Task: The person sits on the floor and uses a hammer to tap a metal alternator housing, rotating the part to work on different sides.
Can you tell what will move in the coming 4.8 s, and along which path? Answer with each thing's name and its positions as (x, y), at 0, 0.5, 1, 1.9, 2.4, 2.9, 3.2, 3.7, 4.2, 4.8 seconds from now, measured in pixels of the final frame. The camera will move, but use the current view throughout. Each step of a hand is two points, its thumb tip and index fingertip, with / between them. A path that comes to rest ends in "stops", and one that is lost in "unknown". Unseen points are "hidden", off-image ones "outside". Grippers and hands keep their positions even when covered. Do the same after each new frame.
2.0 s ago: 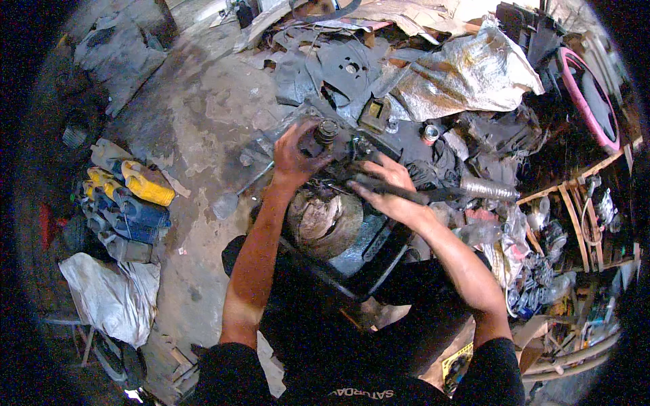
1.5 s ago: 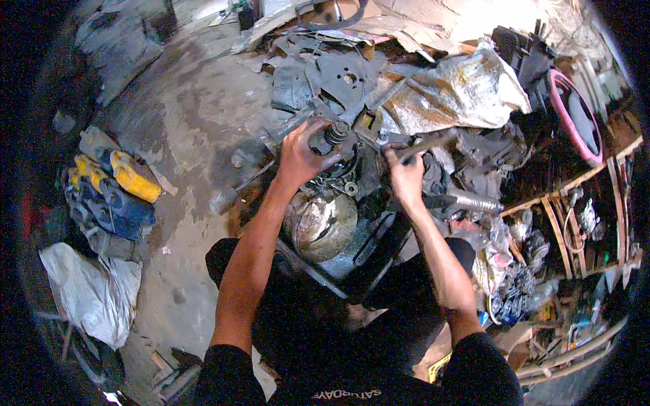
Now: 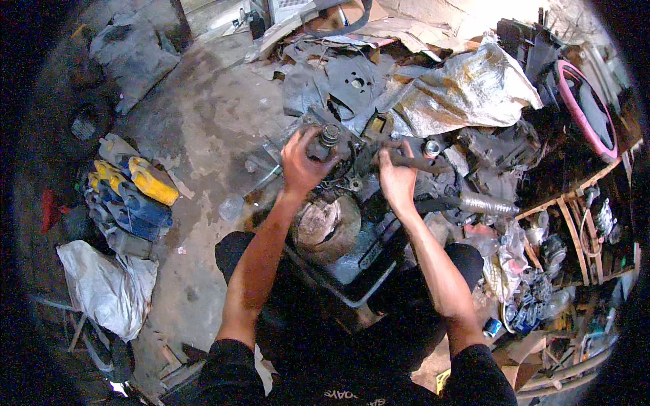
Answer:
dark-handled hammer: (404, 161) (393, 167) (382, 197) (403, 178) (384, 180) (381, 187) (382, 184) (409, 176) (395, 169) (402, 163)
right hand: (382, 151)/(387, 147) (369, 162)/(372, 163) (358, 185)/(367, 173) (379, 162)/(388, 153) (363, 171)/(369, 165) (356, 178)/(362, 168) (357, 176)/(361, 171) (381, 166)/(393, 158) (369, 164)/(374, 157) (378, 153)/(385, 142)

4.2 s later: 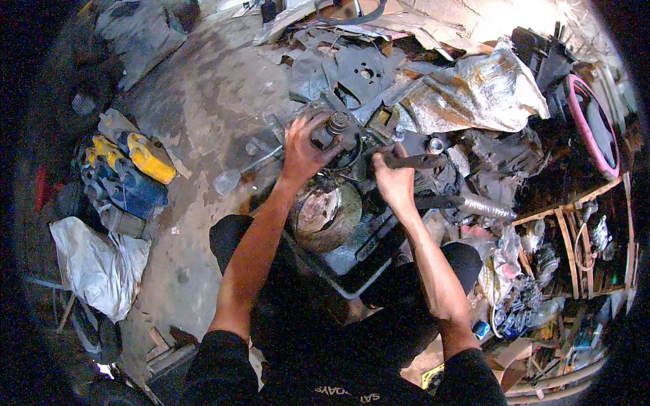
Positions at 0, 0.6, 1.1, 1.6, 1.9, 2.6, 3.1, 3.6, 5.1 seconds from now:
dark-handled hammer: (401, 161) (408, 156) (405, 163) (395, 161) (393, 172) (383, 181) (384, 176) (398, 159) (394, 172)
left hand: (338, 141)/(328, 116) (340, 142)/(329, 116) (338, 138)/(328, 114) (342, 141)/(330, 116) (348, 150)/(316, 99) (337, 168)/(317, 107) (331, 167)/(315, 108) (335, 169)/(321, 105) (329, 168)/(318, 110)
right hand: (376, 154)/(381, 148) (385, 144)/(393, 134) (379, 151)/(392, 139) (369, 159)/(384, 147) (366, 162)/(381, 146) (359, 171)/(371, 158) (357, 169)/(366, 159) (371, 153)/(385, 137) (371, 157)/(378, 146)

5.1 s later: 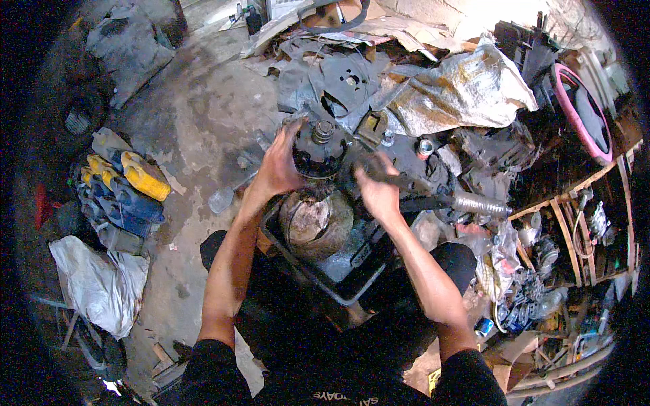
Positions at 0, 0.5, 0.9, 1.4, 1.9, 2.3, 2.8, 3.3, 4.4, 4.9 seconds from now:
dark-handled hammer: (384, 177) (381, 174) (395, 176) (371, 194) (392, 162) (370, 183) (388, 173) (373, 175) (385, 163) (366, 178)
left hand: (319, 176)/(305, 119) (321, 180)/(306, 118) (323, 180)/(305, 119) (317, 179)/(300, 121) (316, 178)/(304, 120) (314, 183)/(301, 119) (316, 183)/(301, 120) (319, 185)/(299, 119) (328, 184)/(299, 122) (333, 179)/(295, 128)
right hand: (360, 163)/(366, 151) (364, 162)/(368, 156) (361, 170)/(366, 164) (349, 177)/(360, 161) (361, 159)/(372, 149) (351, 174)/(359, 162) (359, 170)/(367, 160) (343, 189)/(347, 172) (360, 159)/(366, 155) (351, 163)/(361, 161)

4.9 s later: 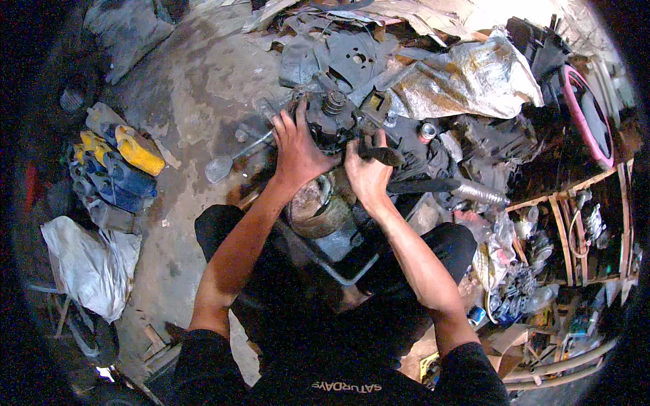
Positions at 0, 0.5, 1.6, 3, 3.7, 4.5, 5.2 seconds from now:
dark-handled hammer: (374, 153) (416, 136) (367, 179) (380, 150) (369, 159) (380, 157) (356, 171)
right hand: (359, 137)/(369, 136) (390, 120)/(396, 115) (348, 158)/(355, 149) (353, 148)/(360, 140) (348, 152)/(352, 141) (353, 152)/(363, 134) (342, 163)/(351, 137)

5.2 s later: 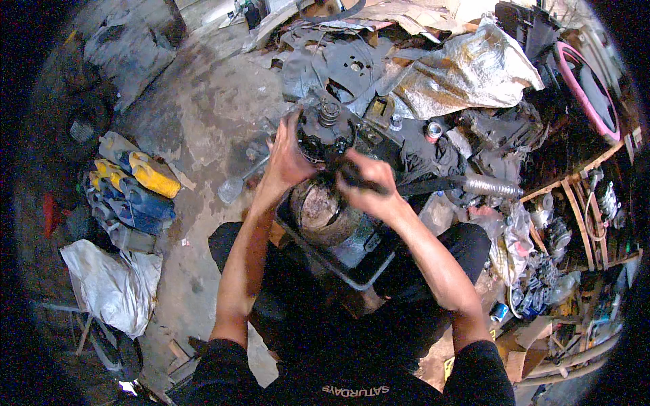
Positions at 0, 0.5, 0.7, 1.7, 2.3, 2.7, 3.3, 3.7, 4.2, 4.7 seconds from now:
dark-handled hammer: (359, 179) (367, 176) (361, 178) (383, 155) (371, 174) (377, 162) (380, 165) (391, 148) (378, 155) (378, 162)
left hand: (330, 165)/(301, 114) (332, 161)/(295, 124) (335, 162)/(293, 126) (342, 164)/(301, 120) (341, 180)/(306, 122) (346, 183)/(324, 132) (333, 185)/(305, 126) (337, 171)/(312, 114) (341, 172)/(312, 115) (339, 169)/(311, 119)
right hand: (343, 173)/(351, 146) (348, 164)/(352, 151) (342, 173)/(342, 155) (358, 156)/(363, 141) (353, 163)/(356, 145) (355, 162)/(358, 151) (352, 163)/(356, 148) (365, 146)/(371, 136) (358, 150)/(366, 138) (360, 151)/(367, 144)

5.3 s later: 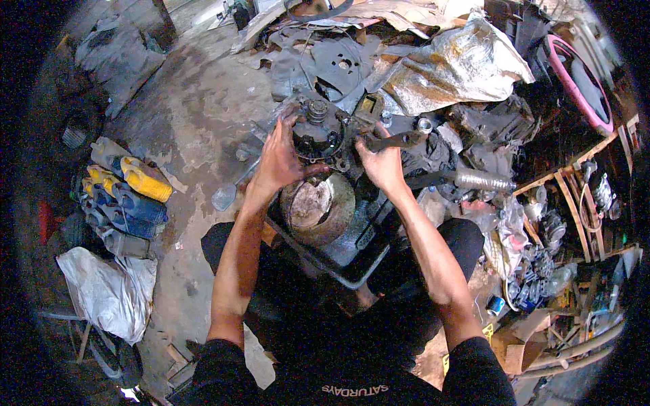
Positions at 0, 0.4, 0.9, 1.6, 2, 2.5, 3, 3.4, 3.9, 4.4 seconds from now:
metal alternator with pulley: (318, 131) (318, 132) (316, 132) (317, 134) (316, 131) (313, 127) (292, 145) (300, 143) (309, 142) (311, 140)
dark-handled hammer: (385, 142) (363, 165) (369, 164) (359, 171) (363, 161) (372, 137) (355, 164) (365, 142) (376, 154) (377, 163)
left hand: (326, 169)/(301, 115) (315, 152)/(302, 116) (311, 154)/(299, 119) (313, 148)/(298, 117) (318, 175)/(314, 130) (313, 159)/(309, 113) (301, 169)/(287, 124) (302, 175)/(290, 128) (314, 172)/(300, 124) (319, 169)/(303, 123)
right hand: (354, 150)/(360, 136) (343, 170)/(344, 150) (338, 171)/(344, 151) (341, 166)/(346, 155) (344, 154)/(348, 149) (353, 125)/(359, 120) (329, 138)/(334, 128) (334, 135)/(341, 130) (347, 146)/(352, 138) (353, 152)/(356, 148)

